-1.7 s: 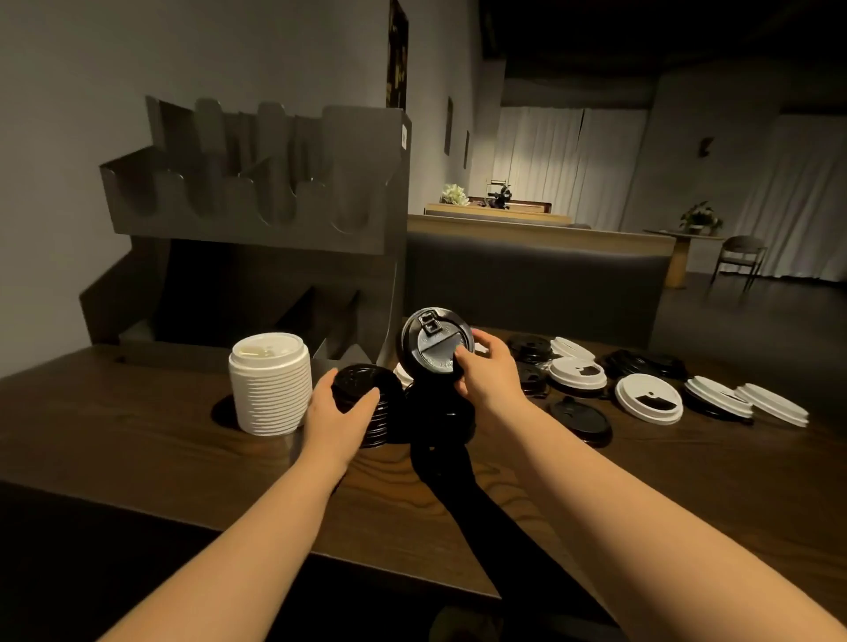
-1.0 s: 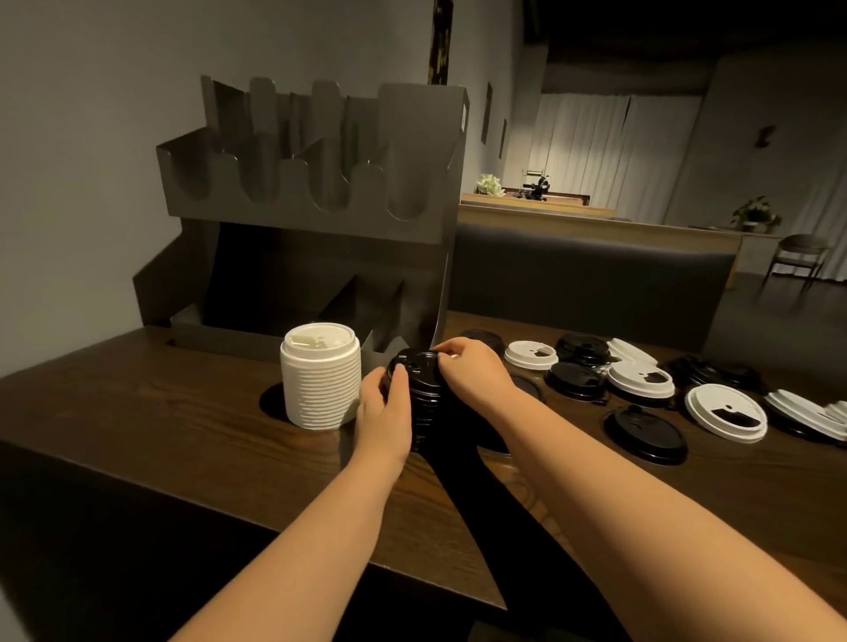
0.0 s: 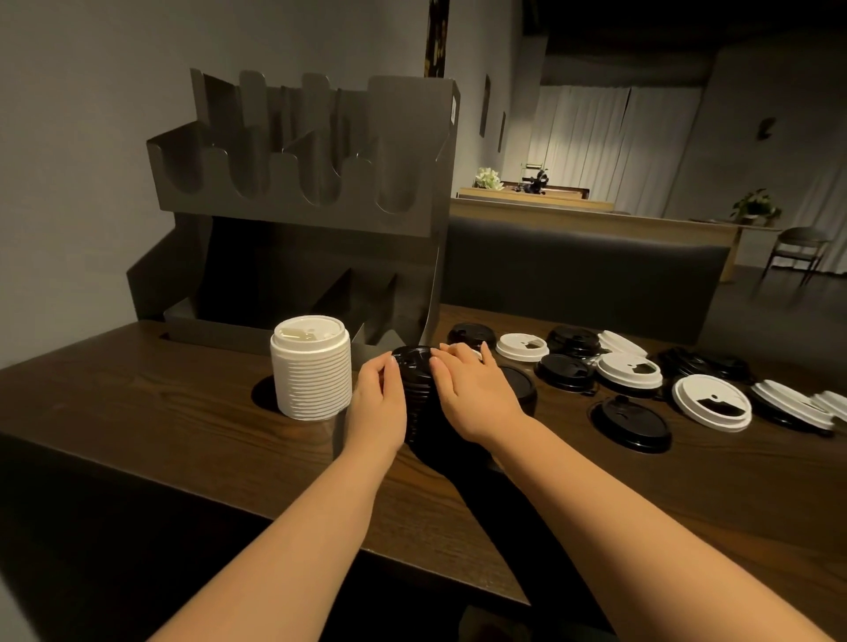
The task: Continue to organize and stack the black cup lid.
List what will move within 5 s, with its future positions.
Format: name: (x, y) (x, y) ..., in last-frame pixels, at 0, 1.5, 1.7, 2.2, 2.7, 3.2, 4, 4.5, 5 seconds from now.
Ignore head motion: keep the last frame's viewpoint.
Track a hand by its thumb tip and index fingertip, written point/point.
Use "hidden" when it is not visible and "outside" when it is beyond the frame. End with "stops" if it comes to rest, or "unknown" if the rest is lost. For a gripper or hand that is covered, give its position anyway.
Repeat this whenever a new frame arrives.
black cup lid: (414, 357) (436, 362) stops
black cup lid: (633, 422) (641, 416) (633, 391) (569, 363) (600, 384) (596, 389) (651, 389) (656, 402) (625, 406)
black cup lid: (565, 371) (565, 371) (565, 371) (591, 388) (648, 444) (658, 443) (671, 397) (663, 403) (629, 409)
left hand: (388, 356)/(388, 349) (622, 402)/(623, 375) (618, 379)/(571, 370) (569, 362)/(550, 352) (599, 381)/(593, 371) (601, 383)/(581, 362) (645, 385)/(666, 375) (657, 388)/(664, 377) (632, 388)/(616, 378)
right hand: (433, 357)/(424, 348) (613, 427)/(649, 404) (616, 411)/(647, 381) (586, 394)/(576, 358) (654, 432)/(666, 424) (679, 455)/(655, 427) (647, 427)/(691, 362) (659, 412)/(677, 370) (670, 411)/(662, 396)

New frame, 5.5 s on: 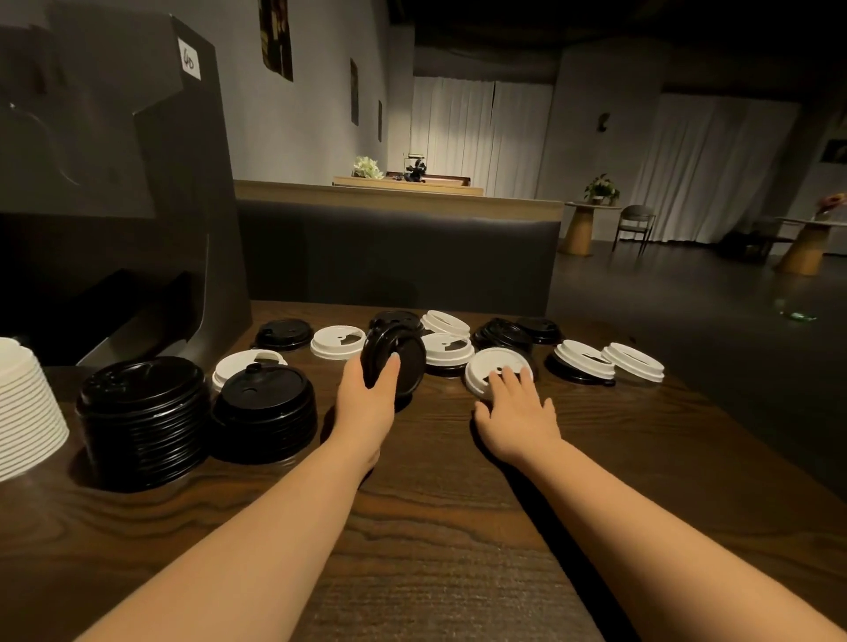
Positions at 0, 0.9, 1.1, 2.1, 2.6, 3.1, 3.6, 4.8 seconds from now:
black cup lid: (392, 361) (406, 345) (404, 346) (427, 359) (464, 375) (474, 379) (489, 384) (452, 377)
black cup lid: (397, 363) (411, 347) (410, 349) (434, 362) (470, 377) (480, 379) (493, 384) (452, 378)
black cup lid: (513, 355) (468, 404) (477, 416) (525, 374) (483, 379) (488, 375) (501, 381) (454, 377)
white cup lid: (498, 372) (445, 425) stops
left hand: (390, 352)/(368, 339) (402, 338)/(379, 335) (405, 341)/(391, 335) (420, 338)/(428, 329) (452, 359)/(478, 357) (462, 366)/(490, 370) (506, 393)/(503, 365) (437, 351)/(413, 317)
right hand: (476, 398)/(490, 368) (472, 416)/(478, 389) (451, 443)/(488, 431) (497, 370)/(532, 347) (476, 368)/(496, 361) (468, 382)/(493, 353) (481, 377)/(511, 357) (464, 378)/(476, 329)

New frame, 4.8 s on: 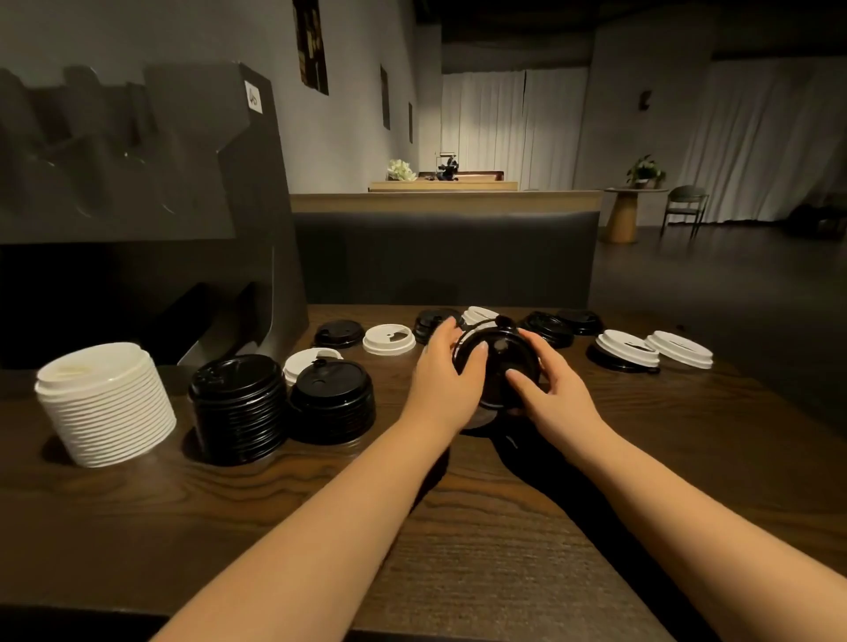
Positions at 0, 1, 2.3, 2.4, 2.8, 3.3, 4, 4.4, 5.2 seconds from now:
black cup lid: (498, 365) (429, 366) (428, 374) (427, 374) (406, 365) (391, 370) (402, 382) (402, 374) (406, 375)
short stack of black lids: (332, 400) (429, 397) (431, 407) (428, 407) (407, 399) (395, 402) (404, 417) (407, 410) (411, 416)
left hand: (482, 342)/(457, 313) (447, 420)/(395, 352) (402, 372)/(407, 324) (408, 375)/(426, 353) (431, 401)/(431, 370) (389, 370)/(393, 387) (361, 349)/(378, 352) (369, 372)/(382, 354) (415, 392)/(396, 362)
right hand: (507, 366)/(516, 321) (454, 363)/(462, 343) (456, 365)/(458, 317) (441, 382)/(428, 350) (426, 399)/(432, 343) (444, 401)/(445, 341) (427, 391)/(430, 364) (476, 383)/(461, 374) (450, 375)/(431, 380)

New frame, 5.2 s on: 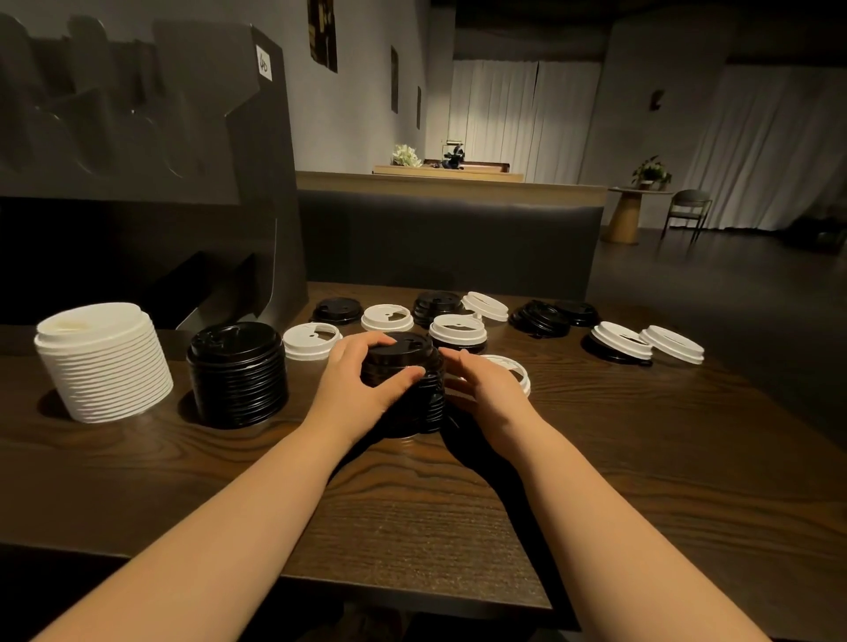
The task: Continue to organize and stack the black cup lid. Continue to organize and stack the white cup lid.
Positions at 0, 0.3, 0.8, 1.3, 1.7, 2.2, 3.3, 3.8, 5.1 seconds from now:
black cup lid: (404, 351) (408, 356) (409, 357) (345, 344) (311, 345) stops
short stack of black lids: (406, 390) (408, 392) (410, 390) (346, 376) (313, 374) stops
white cup lid: (506, 375) (506, 375) (506, 375) (476, 375) (483, 378) (429, 327) (429, 343) (450, 349) (458, 373)
white cup lid: (457, 328) (457, 328) (457, 328) (457, 328) (457, 328) (457, 328) (485, 366) (488, 339) (457, 379)
left hand: (412, 367)/(394, 338) (400, 352)/(402, 353) (394, 352)/(408, 337) (384, 356)/(369, 316) (426, 375)/(442, 332) (422, 334)/(420, 332) (430, 325)/(429, 329) (415, 321)/(461, 333) (442, 323)/(478, 358)
right hand: (447, 353)/(427, 358) (442, 362)/(427, 350) (430, 371)/(420, 329) (469, 378)/(481, 329) (462, 391)/(484, 382) (471, 356)/(499, 319) (459, 381)/(489, 376) (469, 367)/(485, 359) (458, 412)/(463, 312)

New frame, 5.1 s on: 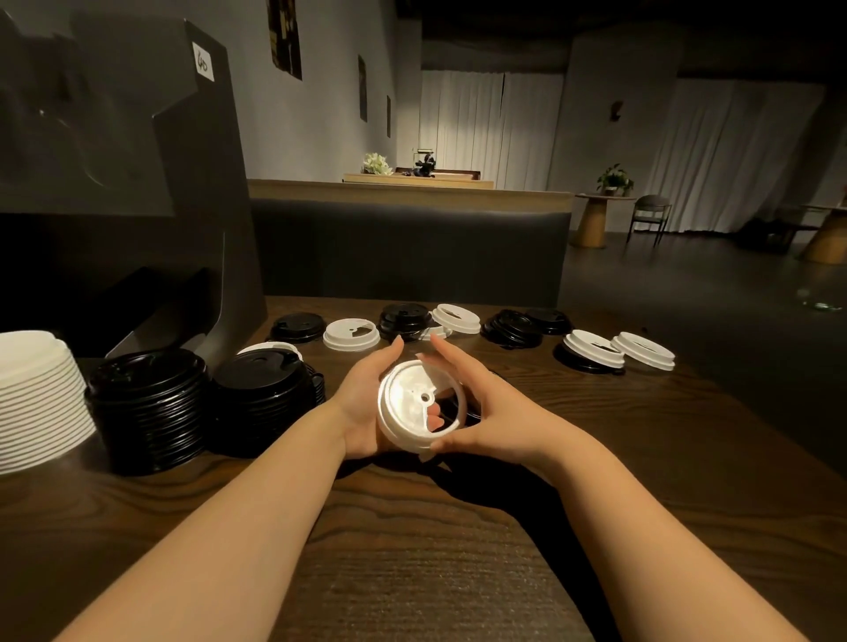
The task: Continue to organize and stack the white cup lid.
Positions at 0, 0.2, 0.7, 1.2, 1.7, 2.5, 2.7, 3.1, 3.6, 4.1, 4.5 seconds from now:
white cup lid: (418, 404) (424, 388) (429, 367) (394, 351) (390, 348) (400, 351) (401, 350) (410, 359) (421, 357) (423, 344) (401, 318)
white cup lid: (422, 404) (427, 388) (429, 367) (394, 351) (390, 348) (407, 352) (407, 349) (410, 359) (421, 357) (423, 344) (401, 318)
white cup lid: (455, 318) (455, 318) (455, 318) (455, 318) (453, 310) (423, 353) (420, 349) (413, 360) (421, 358) (423, 344) (402, 317)
left hand: (406, 340)/(446, 377) (422, 358)/(438, 359) (419, 343)/(427, 341) (378, 345)/(372, 341) (391, 353)/(379, 339) (415, 359)/(417, 345) (399, 360)/(421, 349) (408, 351)/(417, 352) (409, 354)/(401, 340) (416, 344)/(404, 330) (395, 315)/(377, 297)
right hand: (425, 441)/(428, 328) (427, 420)/(442, 319) (449, 367)/(459, 330) (495, 325)/(492, 321) (450, 338)/(452, 313) (432, 334)/(425, 325) (426, 360)/(414, 327) (416, 369)/(408, 339) (433, 350)/(444, 319) (439, 334)/(436, 314) (424, 312)/(429, 294)

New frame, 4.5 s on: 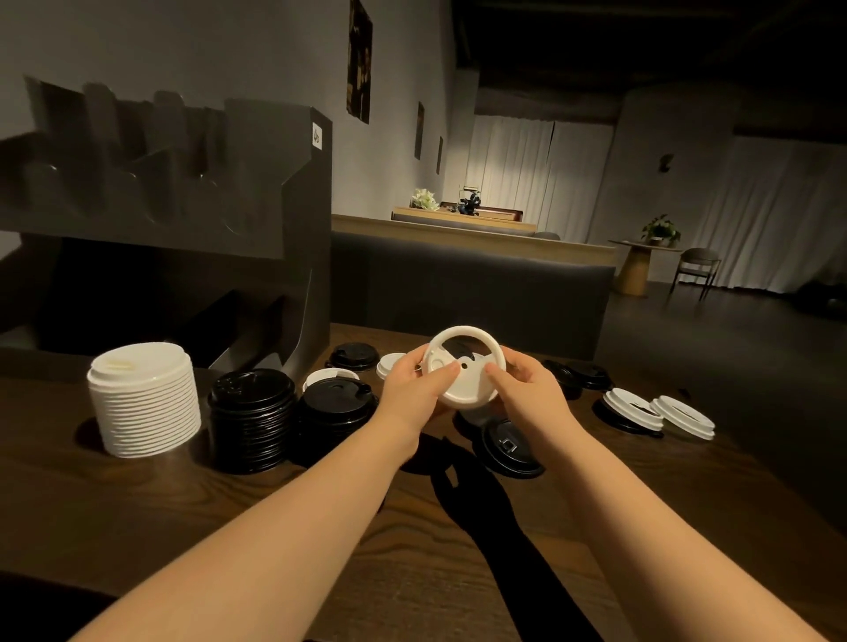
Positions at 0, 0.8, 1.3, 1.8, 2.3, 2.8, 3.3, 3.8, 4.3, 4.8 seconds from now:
white cup lid: (464, 367) (218, 323) (90, 295) (109, 282) (132, 323) (133, 340) (133, 342) (134, 343) hidden hidden
white cup lid: (464, 367) (218, 323) (90, 295) (109, 281) (132, 319) (133, 339) (133, 340) (134, 342) hidden hidden
white cup lid: (464, 365) (225, 322) (100, 294) (118, 280) (138, 316) (138, 338) (136, 338) (134, 339) hidden hidden
left hand: (458, 362)/(442, 344) (203, 301)/(185, 289) (68, 280)/(77, 275) (93, 266)/(101, 271) (106, 303)/(92, 319) (121, 327)/(138, 311) (154, 332)/(173, 315) (378, 326)/(386, 312) (589, 378)/(576, 353) (623, 371)/(607, 348)
right hand: (482, 363)/(486, 346) (248, 333)/(275, 304) (137, 289)/(176, 285) (141, 297)/(170, 303) (159, 312)/(179, 304) (161, 327)/(173, 327) (156, 343)/(161, 309) (361, 355)/(375, 320) (576, 390)/(594, 367) (615, 397)/(639, 364)

